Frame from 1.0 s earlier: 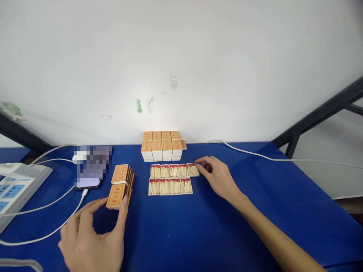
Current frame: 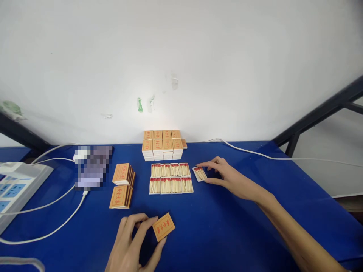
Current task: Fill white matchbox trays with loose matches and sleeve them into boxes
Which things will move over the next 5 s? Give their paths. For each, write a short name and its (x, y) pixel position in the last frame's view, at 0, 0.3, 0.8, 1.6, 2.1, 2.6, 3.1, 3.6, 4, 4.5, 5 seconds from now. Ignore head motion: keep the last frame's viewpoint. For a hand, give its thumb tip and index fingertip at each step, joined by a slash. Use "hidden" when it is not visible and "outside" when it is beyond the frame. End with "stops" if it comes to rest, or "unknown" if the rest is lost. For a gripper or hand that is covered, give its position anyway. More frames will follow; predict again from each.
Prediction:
orange matchbox sleeve: (164, 227) (164, 227) (162, 224) (165, 222) (167, 230) (169, 232) (168, 231) (167, 235) (168, 235) (170, 237) (170, 239)
white tray of matches: (200, 174) (204, 178) (203, 177) (199, 212) (191, 227) (190, 229) (188, 228) (189, 231) (190, 233) (192, 234) (192, 236)
left hand: (160, 234)/(159, 218) (164, 232)/(162, 213) (162, 230)/(161, 213) (166, 229)/(165, 211) (169, 239)/(168, 217) (172, 241)/(171, 220) (172, 241)/(168, 220) (172, 245)/(169, 223) (173, 244)/(170, 226) (174, 245)/(172, 227) (175, 247)/(173, 231)
right hand: (205, 177)/(196, 165) (211, 184)/(206, 166) (205, 181)/(206, 176) (205, 217)/(196, 202) (199, 232)/(182, 212) (200, 233)/(178, 214) (212, 232)/(179, 221) (213, 237)/(182, 221) (213, 239)/(182, 223) (215, 243)/(186, 226) (221, 248)/(187, 229)

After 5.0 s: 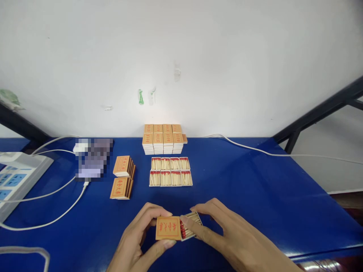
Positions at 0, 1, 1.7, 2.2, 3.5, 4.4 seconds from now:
orange matchbox sleeve: (168, 228) (170, 227) (171, 232) (175, 245) (179, 230) (180, 225)
white tray of matches: (191, 225) (190, 223) (188, 240) (189, 261) hidden hidden
left hand: (173, 235)/(172, 221) (176, 238)/(173, 217) (178, 245)/(173, 209) (177, 262)/(186, 224) (172, 225)/(179, 201) (173, 219)/(181, 199)
right hand: (218, 237)/(185, 219) (211, 236)/(182, 214) (182, 264)/(175, 220) outside/(161, 223) (174, 257)/(170, 215) (184, 249)/(179, 208)

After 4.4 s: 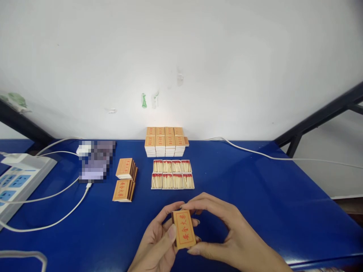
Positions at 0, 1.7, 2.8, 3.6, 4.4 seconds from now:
orange matchbox sleeve: (184, 229) (187, 137) stops
orange matchbox sleeve: (122, 190) (122, 190) (167, 216) (168, 215) (172, 228)
white tray of matches: (188, 181) (188, 181) (196, 192) (196, 202) (189, 227)
left hand: (177, 223)/(183, 202) (115, 204)/(104, 202) (158, 228)/(159, 217) (165, 223)/(167, 205) (171, 237)/(174, 216)
right hand: (187, 254)/(182, 212) (188, 145)/(191, 137) (202, 188)/(202, 193) (198, 209)/(194, 199) (193, 235)/(176, 216)

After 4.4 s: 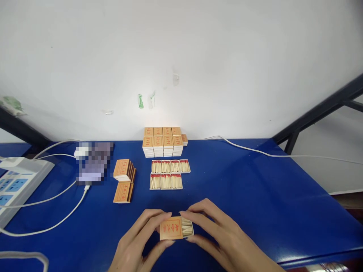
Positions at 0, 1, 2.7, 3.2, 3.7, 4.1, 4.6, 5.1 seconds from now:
orange matchbox sleeve: (171, 228) (176, 232) (191, 142) (184, 136) stops
orange matchbox sleeve: (123, 191) (123, 191) (123, 191) (123, 191) (123, 191) (121, 192) (140, 209) (162, 223)
white tray of matches: (184, 166) (184, 166) (184, 166) (184, 166) (184, 166) (184, 166) (190, 169) (197, 181)
left hand: (170, 237)/(172, 216) (166, 223)/(174, 208) (151, 213)/(168, 204) unknown
right hand: (191, 235)/(174, 216) (171, 254)/(173, 207) (192, 148)/(197, 138) (187, 142)/(188, 135) (190, 145)/(192, 138) (189, 172)/(188, 159) (192, 174)/(187, 163) (203, 185)/(203, 172)

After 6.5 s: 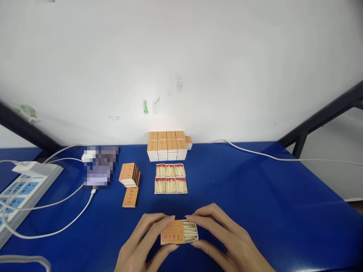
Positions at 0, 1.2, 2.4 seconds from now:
right hand: (198, 241)/(183, 218) (180, 253)/(178, 215) (188, 245)/(187, 213)

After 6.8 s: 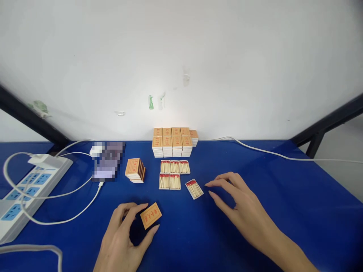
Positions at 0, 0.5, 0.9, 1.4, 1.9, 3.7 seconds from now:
orange matchbox sleeve: (151, 215) (158, 215) (169, 220) (169, 227) (172, 226) (207, 172)
white tray of matches: (194, 189) (196, 189) (191, 221) (190, 225) (189, 233) hidden
left hand: (153, 222)/(147, 206) (158, 220)/(158, 206) (170, 225)/(171, 209) (170, 234)/(174, 217) (176, 234)/(168, 207) (170, 221)/(178, 207)
right hand: (211, 191)/(206, 187) (197, 192)/(200, 188) (197, 227)/(188, 212) (199, 230)/(184, 213) (186, 246)/(184, 220) (207, 182)/(208, 167)

